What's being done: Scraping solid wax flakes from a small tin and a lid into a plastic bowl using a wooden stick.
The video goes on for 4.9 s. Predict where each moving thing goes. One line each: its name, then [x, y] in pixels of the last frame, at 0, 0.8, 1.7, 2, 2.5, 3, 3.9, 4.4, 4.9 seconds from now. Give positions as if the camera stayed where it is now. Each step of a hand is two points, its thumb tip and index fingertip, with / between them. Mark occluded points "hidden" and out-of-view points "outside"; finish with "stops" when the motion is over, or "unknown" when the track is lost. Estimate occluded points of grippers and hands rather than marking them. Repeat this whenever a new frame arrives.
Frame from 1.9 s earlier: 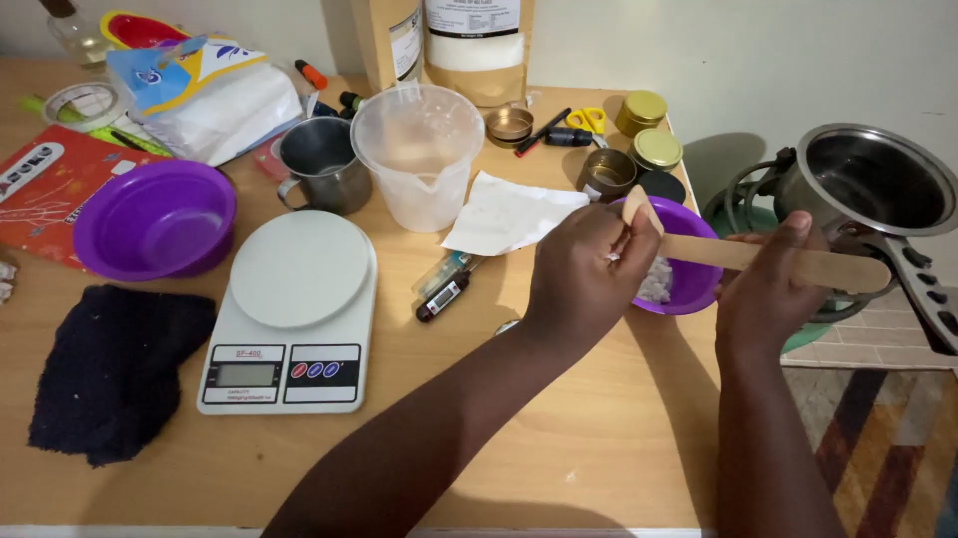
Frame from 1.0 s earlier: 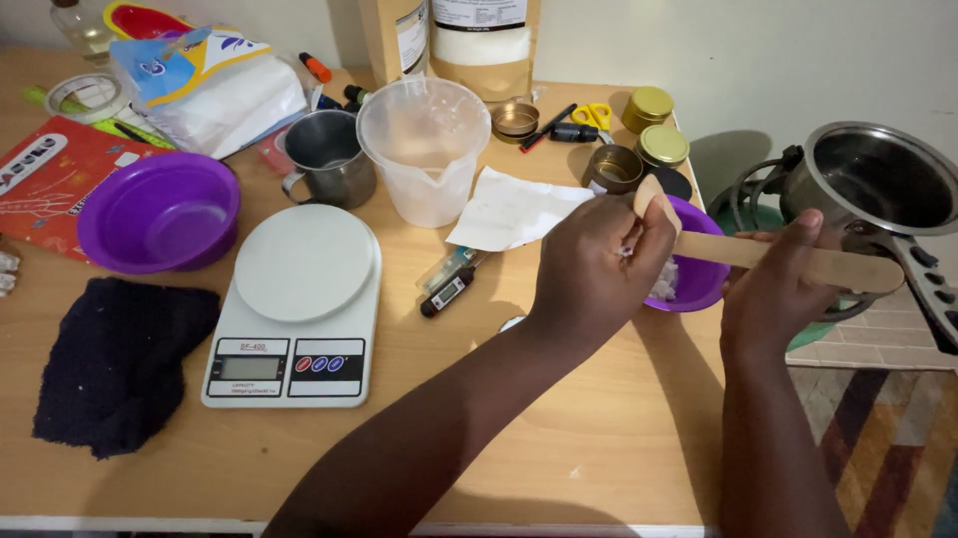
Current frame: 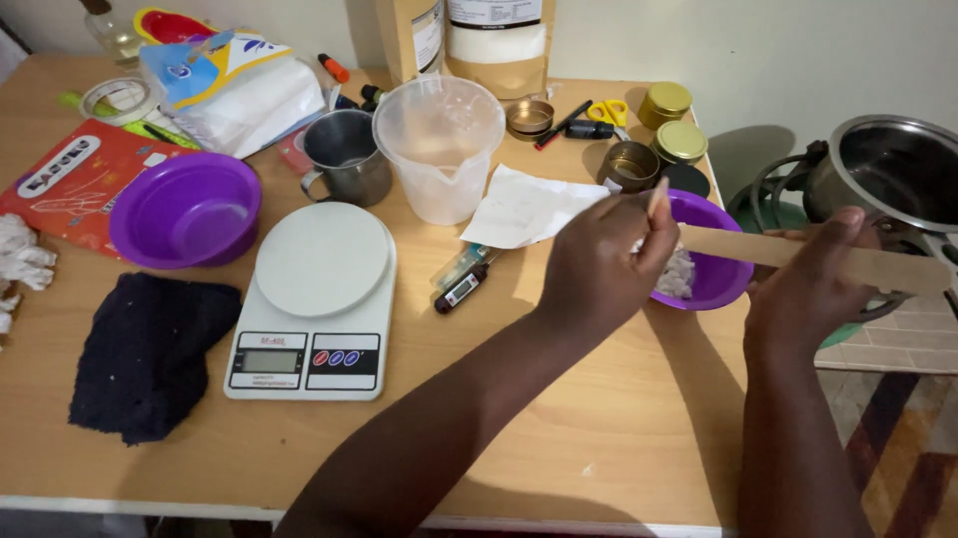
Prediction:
wooden stick: [660, 199] [660, 198] [668, 205] [640, 185] [662, 198] [668, 204] [657, 198] [639, 178] [670, 199]
left hand: [661, 203]/[642, 244] [664, 201]/[633, 248] [672, 214]/[634, 261] [643, 194]/[618, 242] [663, 205]/[626, 255] [658, 202]/[626, 251] [656, 199]/[635, 240] [632, 179]/[601, 229] [669, 203]/[628, 256]
right hand: [854, 216]/[823, 232] [841, 214]/[799, 241] [858, 219]/[808, 240] [883, 225]/[828, 240] [854, 223]/[810, 237] [855, 222]/[813, 236] [850, 221]/[801, 241] [800, 246]/[827, 233] [828, 225]/[801, 233]

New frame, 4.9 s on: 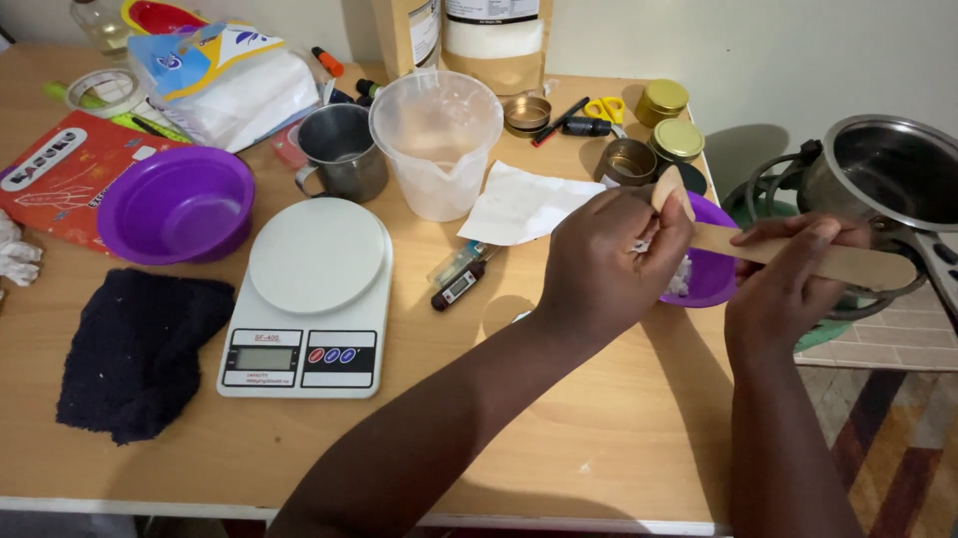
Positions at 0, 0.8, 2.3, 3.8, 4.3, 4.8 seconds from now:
wooden stick: [674, 194] [663, 188] [673, 199] [667, 197] [651, 183] [672, 195]
left hand: [672, 198]/[631, 252] [657, 193]/[620, 244] [672, 203]/[633, 253] [665, 199]/[623, 248] [647, 193]/[611, 243] [670, 203]/[631, 249]

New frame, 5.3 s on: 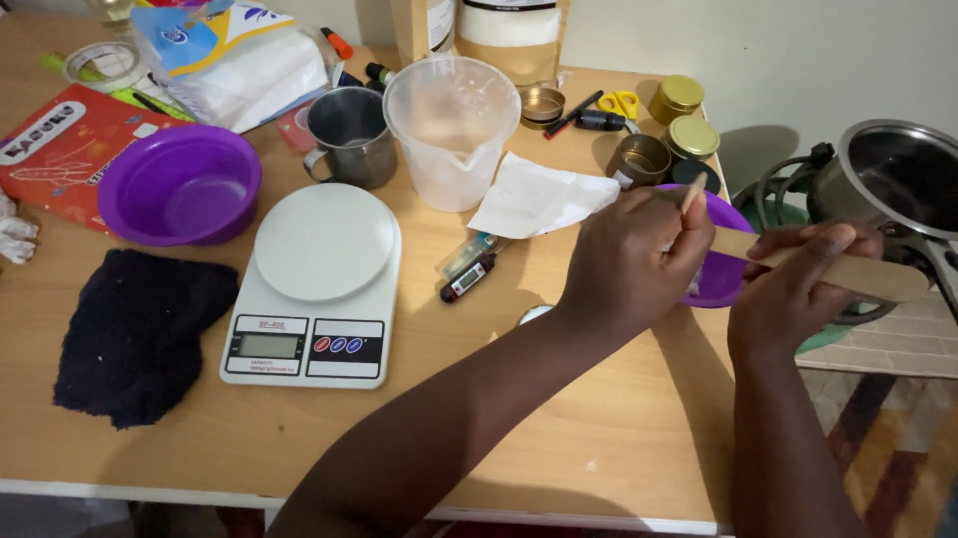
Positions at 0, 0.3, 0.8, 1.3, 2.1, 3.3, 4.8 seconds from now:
wooden stick: [808, 262] [811, 260] [821, 265] [816, 263] [824, 264] [828, 265] [838, 252]
wooden stick: [693, 194] [670, 179] [701, 191] [702, 189] [706, 190] [700, 193] [714, 196]
left hand: [694, 200]/[658, 249] [670, 188]/[644, 236] [704, 200]/[659, 247] [693, 184]/[651, 238] [695, 187]/[656, 235] [690, 190]/[647, 240] [710, 206]/[694, 228]
right hand: [847, 230]/[816, 242] [857, 233]/[829, 242] [862, 233]/[828, 243] [853, 232]/[824, 243] [866, 234]/[835, 243] [873, 236]/[839, 245] [878, 230]/[862, 236]

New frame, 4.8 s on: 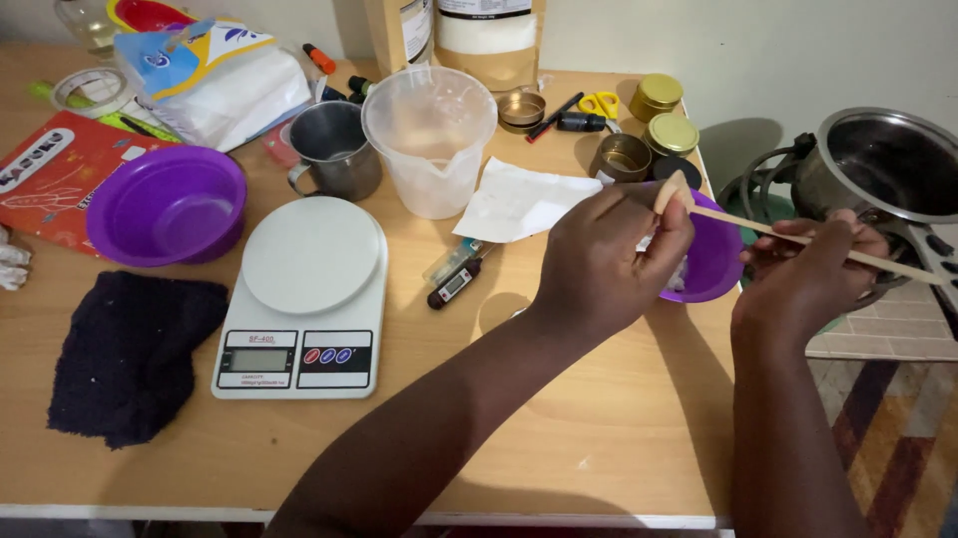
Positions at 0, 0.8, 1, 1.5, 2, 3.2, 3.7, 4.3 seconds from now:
wooden stick: [811, 242] [809, 245] [806, 252] [804, 254] [800, 246] [687, 262] [704, 292] hidden
wooden stick: [675, 194] [666, 183] [663, 186] [667, 186] [628, 164] [617, 160] [561, 198] [596, 232]
left hand: [671, 204]/[658, 226] [661, 190]/[629, 238] [662, 193]/[621, 246] [657, 181]/[621, 232] [630, 173]/[601, 221] [598, 152]/[588, 186] [552, 195]/[533, 237] [595, 238]/[549, 273]
right hand: [848, 218]/[834, 225] [861, 227]/[808, 228] [851, 231]/[801, 237] [847, 233]/[797, 239] [855, 233]/[807, 232] [664, 257]/[666, 242] [686, 327]/[678, 244] [654, 321]/[669, 224]

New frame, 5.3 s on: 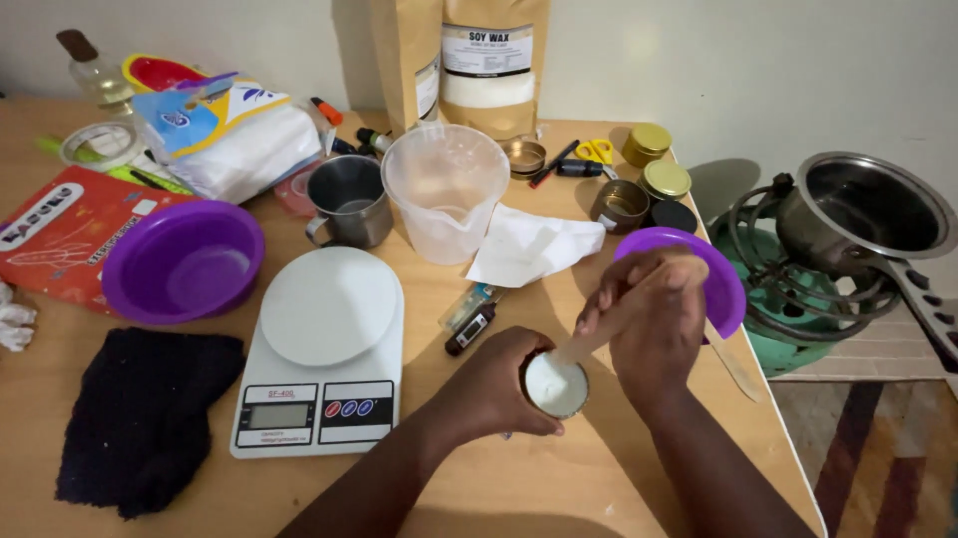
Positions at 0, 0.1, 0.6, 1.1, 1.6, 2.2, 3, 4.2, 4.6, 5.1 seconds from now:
wooden stick: [626, 311] [626, 318] [631, 315] [634, 305] [624, 314] [630, 315] [623, 327] [629, 316] [638, 320] [652, 366]
right hand: [692, 271]/[635, 278] [679, 293]/[628, 300] [685, 282]/[632, 295] [695, 250]/[642, 270] [683, 250]/[637, 271] [699, 250]/[646, 274] [640, 322]/[591, 332] [685, 252]/[643, 273] [702, 256]/[646, 286] [696, 380]/[630, 366]

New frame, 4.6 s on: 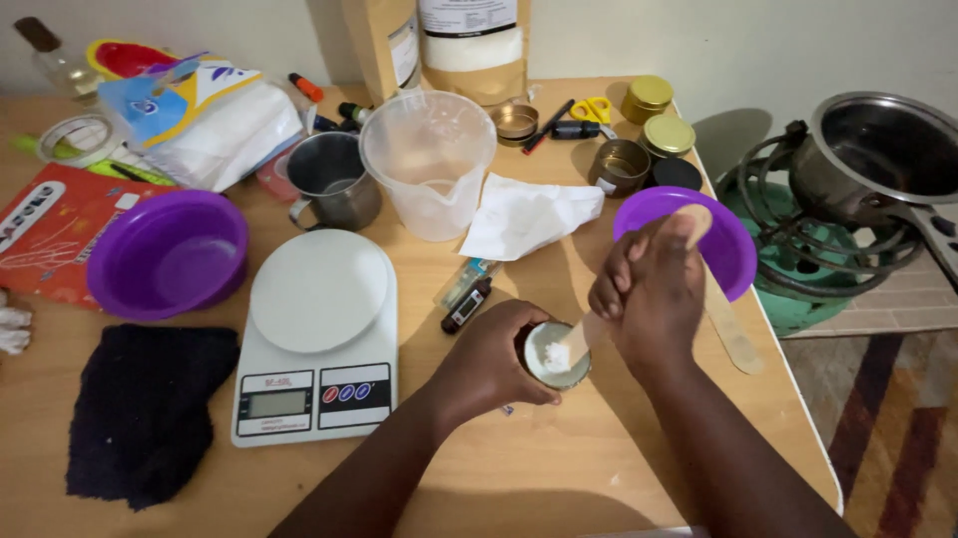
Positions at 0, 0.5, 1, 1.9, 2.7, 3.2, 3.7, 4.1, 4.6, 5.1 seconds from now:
wooden stick: [629, 290] [643, 338] [646, 294] [646, 291] [652, 307] [647, 282] [629, 273] [617, 269] [650, 310] [651, 312]
left hand: [559, 406]/[553, 325] [559, 408]/[552, 327] [559, 405]/[555, 325] [551, 425]/[547, 297] [563, 399]/[559, 321] [564, 403]/[557, 321] [556, 402]/[556, 322] [552, 405]/[563, 319] [559, 419]/[551, 306] [561, 405]/[550, 327]
right hand: [695, 216]/[637, 253] [689, 351]/[621, 338] [728, 266]/[658, 274] [744, 242]/[667, 262] [730, 287]/[663, 284] [731, 246]/[661, 254] [713, 221]/[648, 239] [696, 208]/[636, 233] [725, 282]/[656, 287] [697, 278]/[660, 275]

